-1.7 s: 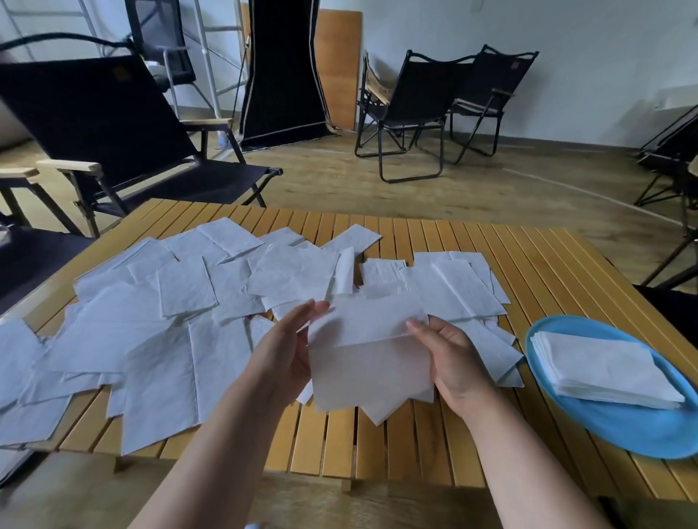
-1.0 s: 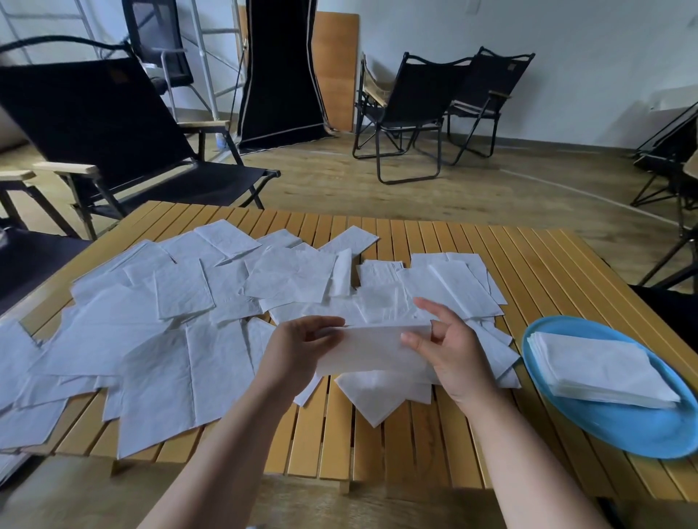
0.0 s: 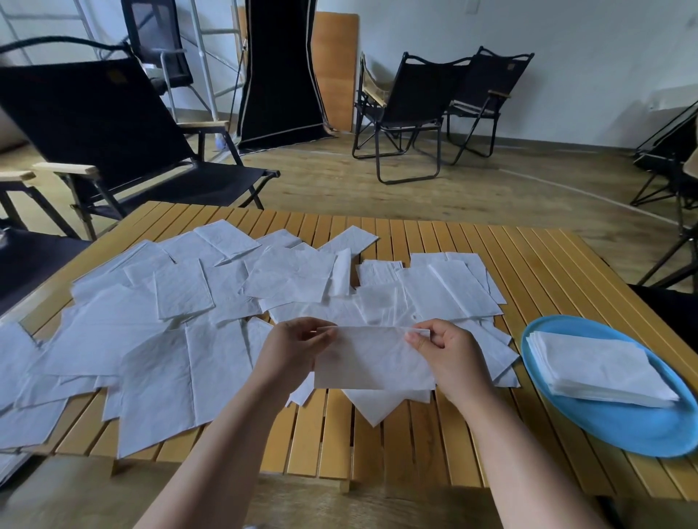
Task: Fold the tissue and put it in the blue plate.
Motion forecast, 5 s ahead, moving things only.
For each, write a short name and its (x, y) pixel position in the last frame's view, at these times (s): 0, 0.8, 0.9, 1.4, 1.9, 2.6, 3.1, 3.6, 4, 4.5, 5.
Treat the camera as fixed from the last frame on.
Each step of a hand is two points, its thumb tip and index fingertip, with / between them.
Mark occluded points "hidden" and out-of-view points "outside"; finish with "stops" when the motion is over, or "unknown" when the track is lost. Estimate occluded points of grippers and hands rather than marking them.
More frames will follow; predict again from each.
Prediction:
white tissue: (373, 358) (368, 366) (368, 364) (440, 353) (592, 348) (604, 364) (583, 360) (598, 364) stops
white tissue: hidden hidden hidden hidden hidden hidden hidden hidden hidden (416, 336) (400, 320)
left hand: (330, 327)/(338, 328) (327, 341)/(328, 340) (327, 336)/(328, 337) (396, 328)/(397, 330) (542, 329)/(530, 302) (566, 340)/(563, 309) (543, 345)/(542, 322) (360, 323)/(366, 306) (348, 349)/(356, 336) (341, 343)/(351, 327) (354, 339)/(356, 326)
right hand: (408, 333)/(407, 331) (401, 343)/(406, 345) (402, 340)/(404, 340) (480, 329)/(479, 340) (641, 341)/(643, 359) (644, 355)/(658, 342) (627, 346)/(617, 336) (440, 345)/(452, 325) (410, 356)/(422, 341) (433, 349)/(427, 353) (402, 335)/(400, 325)

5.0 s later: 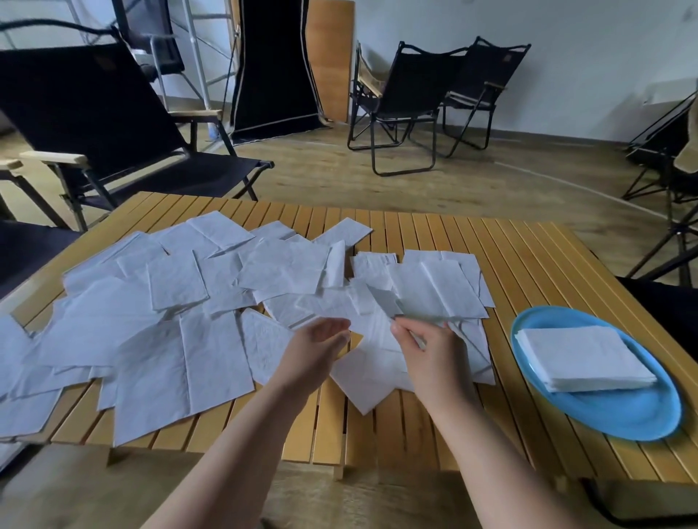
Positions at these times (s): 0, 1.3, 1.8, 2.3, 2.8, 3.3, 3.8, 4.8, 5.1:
white tissue: (393, 311) (374, 349) (376, 347) (374, 379) (375, 402) (372, 410) stops
white tissue: hidden hidden hidden (428, 331) (428, 331) (425, 336) (421, 326) (370, 354) (381, 377)
left hand: (348, 330)/(350, 317) (350, 329)/(351, 316) (345, 326)/(343, 326) (342, 350)/(341, 351) (332, 358)/(330, 366) (327, 343)/(331, 345) (331, 337)/(336, 347) (341, 327)/(353, 325) (337, 340)/(341, 347)
right hand: (395, 326)/(393, 316) (414, 336)/(415, 312) (416, 331)/(417, 330) (407, 359)/(410, 354) (415, 354)/(431, 354) (437, 351)/(443, 332) (445, 327)/(442, 321) (398, 340)/(395, 340) (409, 356)/(411, 356)

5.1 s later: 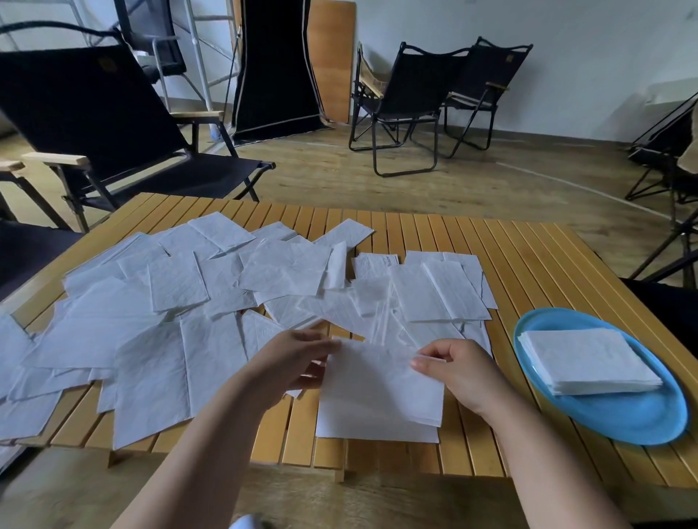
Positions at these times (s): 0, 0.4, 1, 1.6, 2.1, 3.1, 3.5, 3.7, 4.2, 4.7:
white tissue: (383, 381) (379, 402) (377, 409) (376, 414) (376, 414) (376, 414) (376, 414) hidden hidden hidden
white tissue: (431, 334) (431, 334) (431, 334) (422, 336) (413, 327) (357, 356) (372, 367) (376, 395) (376, 408) (377, 410)
left hand: (338, 342)/(342, 350) (329, 372)/(327, 380) (326, 379)/(318, 379) (324, 349)/(320, 359) (321, 323)/(332, 355) (341, 334)/(362, 330) (344, 347)/(356, 345) (340, 380)/(343, 377) (336, 395)/(325, 397) (343, 385)/(330, 368)
right hand: (410, 359)/(413, 359) (399, 377)/(408, 377) (400, 382)/(415, 372) (441, 353)/(444, 337) (412, 334)/(411, 325) (394, 346)/(390, 333) (410, 350)/(410, 351) (407, 369)/(410, 371) (404, 379)/(411, 377) (410, 390)/(416, 367)

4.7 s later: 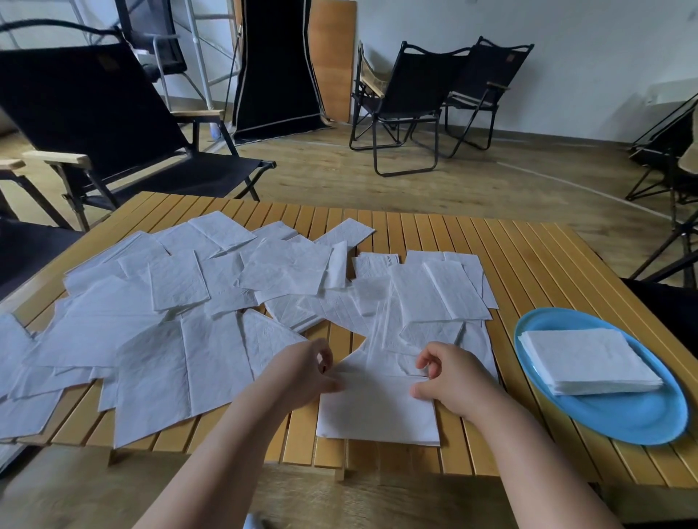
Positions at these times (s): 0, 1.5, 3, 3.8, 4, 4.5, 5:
white tissue: (429, 334) (398, 327) (388, 360) (380, 406) (380, 406) (378, 410) (376, 411)
left hand: (344, 384)/(331, 367) (341, 327)/(344, 330) (349, 346)/(349, 359) (340, 395)/(326, 398) (339, 393)/(325, 399) (342, 378)/(325, 366) (339, 381)/(331, 372)
right hand: (411, 389)/(417, 366) (418, 322)/(408, 322) (422, 324)/(417, 333) (409, 383)/(418, 380) (411, 385)/(420, 380) (413, 388)/(430, 382) (413, 392)/(420, 389)

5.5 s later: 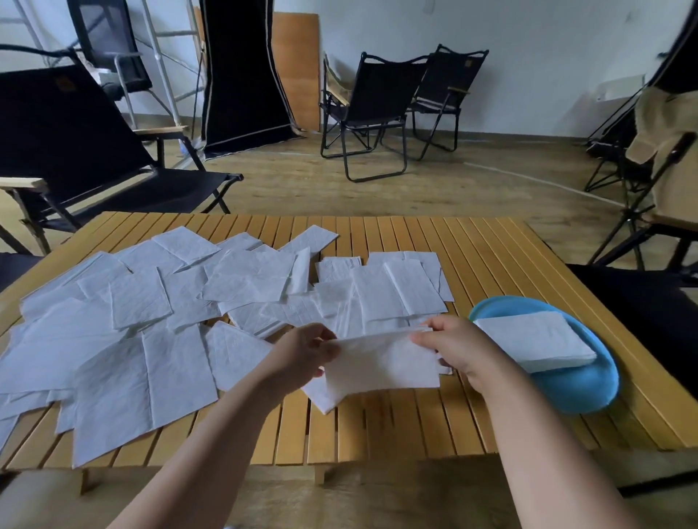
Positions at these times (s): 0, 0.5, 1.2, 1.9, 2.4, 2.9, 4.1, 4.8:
white tissue: (382, 362) (526, 328) (525, 340) (520, 339) (533, 339) stops
white tissue: hidden (339, 373) (339, 373) (339, 373) (339, 373) (339, 373) (337, 364) (337, 340)
left hand: (336, 345)/(337, 347) (471, 322)/(469, 298) (486, 324)/(477, 306) (456, 312)/(447, 304) (341, 359)/(350, 349) (323, 408)/(323, 376) (321, 363)/(323, 360) (323, 337)/(330, 331)
right hand: (412, 334)/(414, 331) (566, 303)/(564, 299) (557, 317)/(560, 315) (546, 315)/(553, 307) (398, 354)/(411, 335) (356, 382)/(362, 359) (360, 359)/(361, 363) (377, 328)/(373, 319)

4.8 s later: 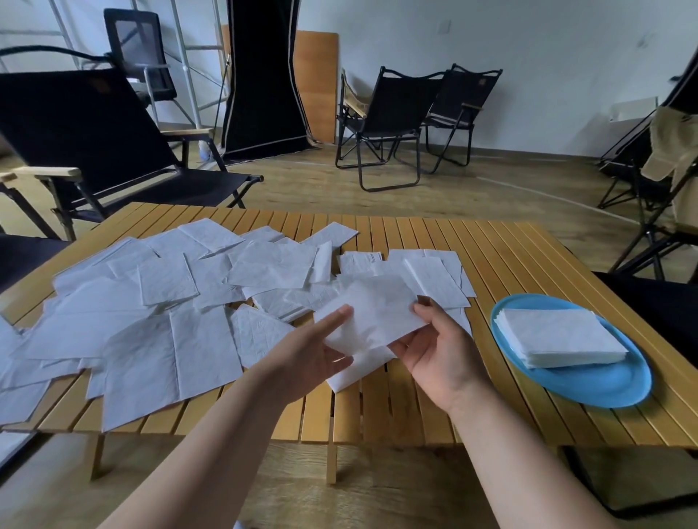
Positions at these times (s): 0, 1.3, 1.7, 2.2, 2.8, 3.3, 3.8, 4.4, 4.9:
white tissue: (371, 313) (392, 400) (387, 399) (393, 408) stops
white tissue: (361, 369) (349, 355) (335, 339) (324, 314) (383, 360) (387, 400) (387, 400) (385, 386) (389, 337)
left hand: (353, 314)/(357, 313) (323, 346)/(316, 333) (301, 315)/(304, 313) (313, 292)/(313, 295) (341, 338)/(345, 341) (354, 381)/(344, 365) (353, 376)/(344, 362) (360, 371)/(361, 354) (358, 339)/(363, 333)
right hand: (409, 306)/(405, 297) (422, 363)/(427, 367) (420, 364)/(424, 370) (391, 332)/(402, 321) (414, 335)/(417, 344) (408, 375)/(428, 363) (417, 368)/(426, 360) (408, 338)/(407, 336) (439, 308)/(431, 323)

